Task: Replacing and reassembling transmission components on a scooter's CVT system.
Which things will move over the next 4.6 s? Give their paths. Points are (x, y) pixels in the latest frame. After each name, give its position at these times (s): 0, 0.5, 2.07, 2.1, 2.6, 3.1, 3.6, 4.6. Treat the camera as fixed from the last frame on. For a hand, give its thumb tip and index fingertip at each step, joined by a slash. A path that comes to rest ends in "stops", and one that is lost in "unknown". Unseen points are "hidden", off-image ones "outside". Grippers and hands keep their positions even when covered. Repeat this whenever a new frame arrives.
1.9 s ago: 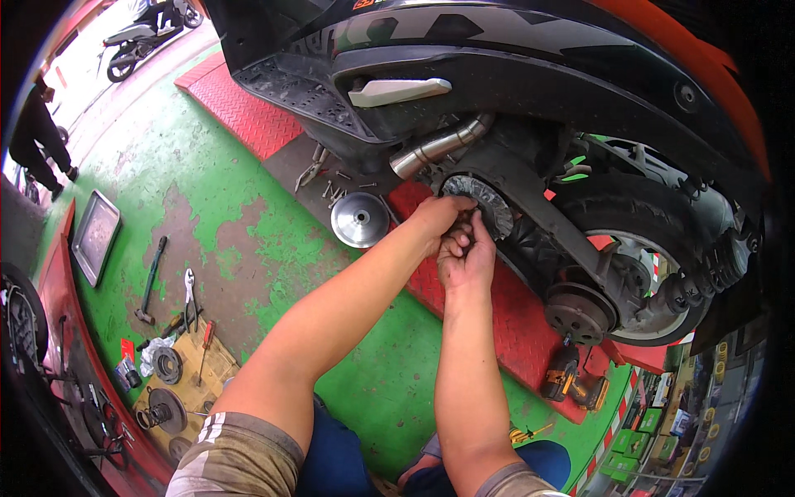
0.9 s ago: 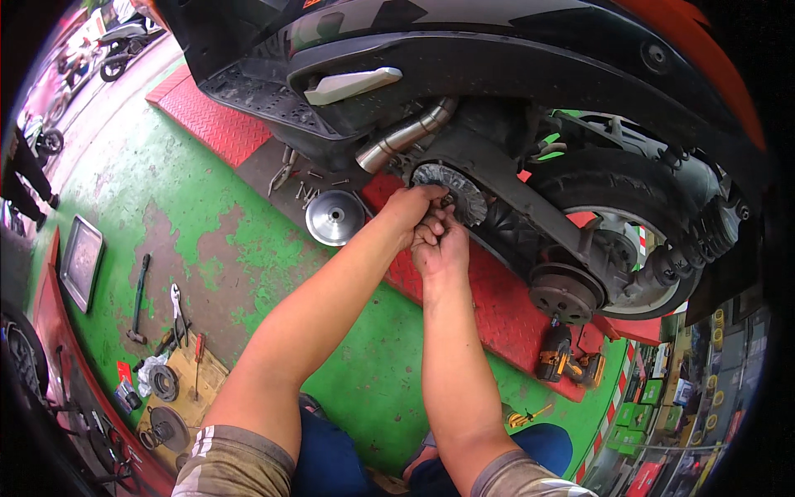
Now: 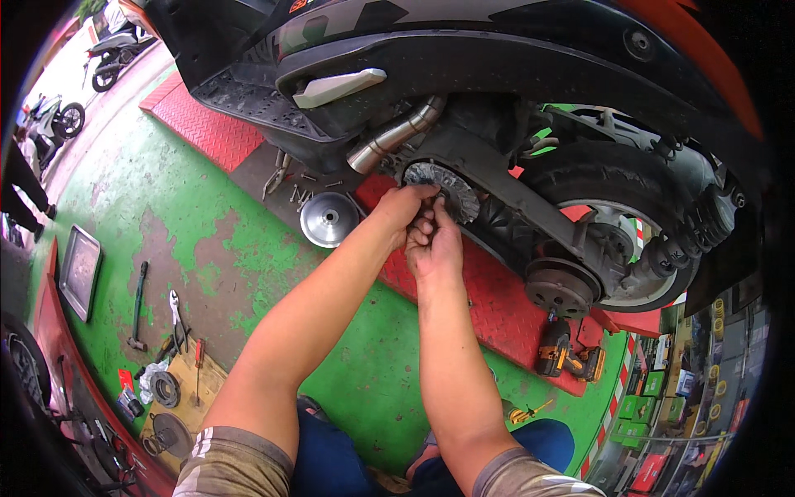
silver hex nut: hidden hidden (469, 303) (469, 303) (469, 303) (469, 303) (469, 303) (498, 315)
left hand: (434, 184)/(433, 203) (436, 184)/(433, 202) (433, 184)/(433, 203) (433, 184)/(432, 203) (421, 186)/(424, 202) (392, 242)/(393, 235) (421, 342)/(377, 360) (386, 369)/(358, 364)
right hand: (445, 199)/(434, 202) (443, 199)/(432, 198) (446, 196)/(437, 198) (446, 196)/(437, 198) (439, 198)/(428, 206) (497, 384)/(502, 367) (485, 325)/(486, 308) (492, 321)/(493, 313)

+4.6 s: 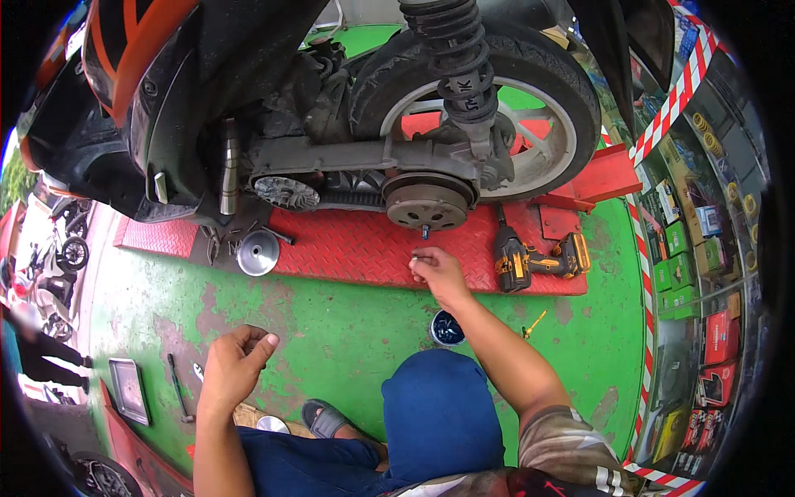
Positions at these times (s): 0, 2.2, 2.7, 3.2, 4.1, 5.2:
silver hex nut: (415, 257) (425, 229) stops
right hand: (411, 265)/(412, 258) (437, 225)/(418, 229) (440, 226)/(419, 231) (436, 226)/(417, 230) (441, 230)/(420, 234) (434, 226)/(422, 232)

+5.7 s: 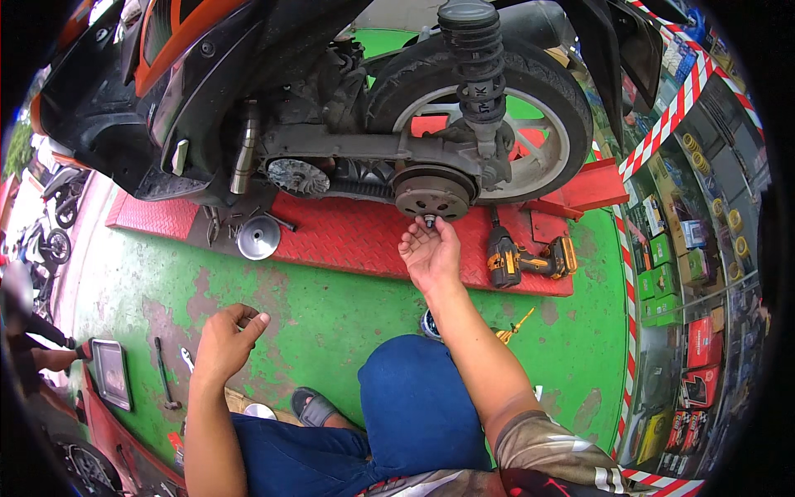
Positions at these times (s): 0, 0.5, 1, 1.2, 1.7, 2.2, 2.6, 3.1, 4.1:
black and orange impact wrench: (517, 260) (517, 260) (517, 260) (517, 260) (508, 256) (517, 262) (482, 308) (311, 311) (283, 259)
left hand: (264, 318)/(254, 323) (263, 319)/(253, 323) (266, 319)/(256, 322) (256, 322)/(249, 326) (246, 314)/(242, 322) (272, 287)/(262, 293) (339, 262)/(337, 285) (287, 223)/(311, 237) (306, 202)/(298, 204)
right hand: (440, 218)/(419, 219) (438, 216)/(419, 220) (442, 217)/(419, 217) (439, 238)/(418, 242) (525, 270)/(520, 238) (533, 284)/(525, 239) (498, 321)/(485, 277) (343, 306)/(344, 288) (313, 274)/(317, 245)

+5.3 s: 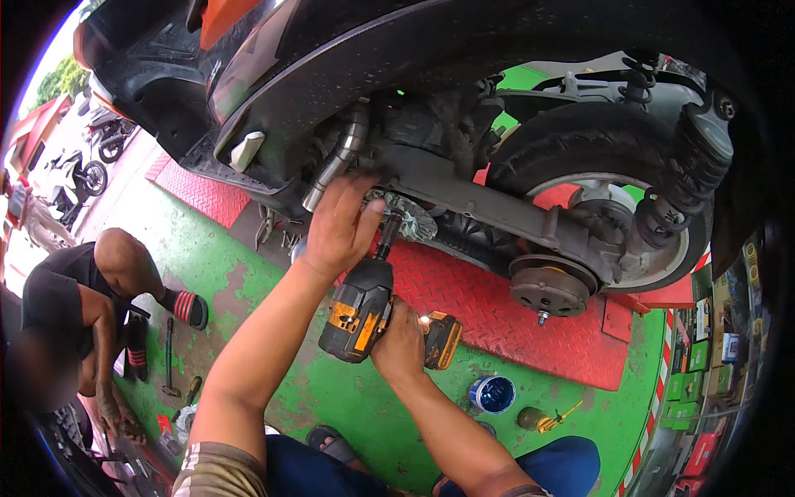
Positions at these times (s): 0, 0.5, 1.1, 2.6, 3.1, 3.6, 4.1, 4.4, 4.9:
black and orange impact wrench: (368, 314) (365, 321) (361, 324) (355, 322) (357, 325) (407, 381) (520, 412) (506, 407) (499, 396)
left hand: (374, 198)/(375, 178) (421, 168)/(409, 157) (426, 176)/(399, 183) (404, 161)/(392, 173) (405, 162)/(392, 174) (356, 213)/(364, 239) (528, 338)/(537, 357) (524, 340)/(530, 352) (529, 331)/(523, 337)
right hand: (381, 328)/(393, 298) (377, 332)/(392, 303) (371, 333)/(390, 305) (369, 333)/(388, 304) (375, 337)/(389, 309) (427, 397)/(438, 367) (528, 429)/(543, 400) (522, 422)/(530, 398) (507, 410)/(521, 387)

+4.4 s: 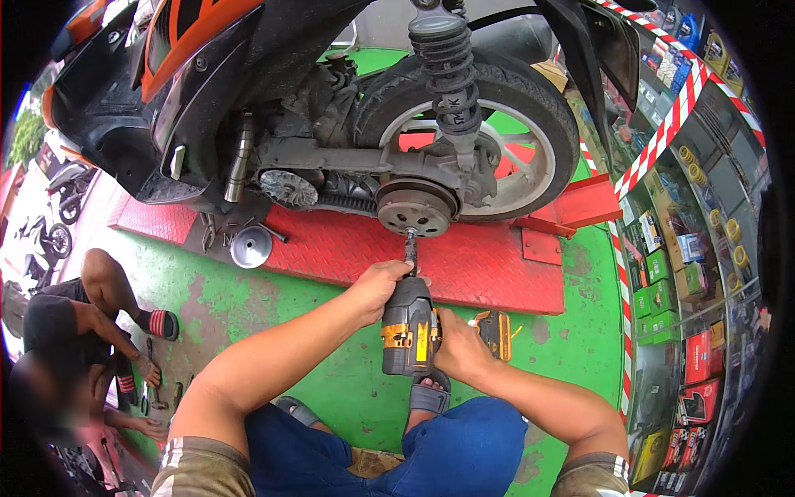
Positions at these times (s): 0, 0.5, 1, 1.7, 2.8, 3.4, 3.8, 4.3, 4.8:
left hand: (410, 262)/(422, 273) (412, 253)/(412, 262) (380, 198)/(385, 238) (395, 190)/(419, 212) (391, 190)/(419, 208) (392, 189)/(417, 210) (394, 190)/(418, 211) (393, 205)/(418, 230) (409, 239)/(416, 250)
right hand: (440, 343)/(441, 318) (421, 333)/(428, 309) (423, 330)/(428, 310) (429, 333)/(432, 315) (427, 332)/(430, 317) (443, 337)/(444, 308) (439, 336)/(438, 304) (423, 333)/(429, 309) (435, 334)/(436, 306)

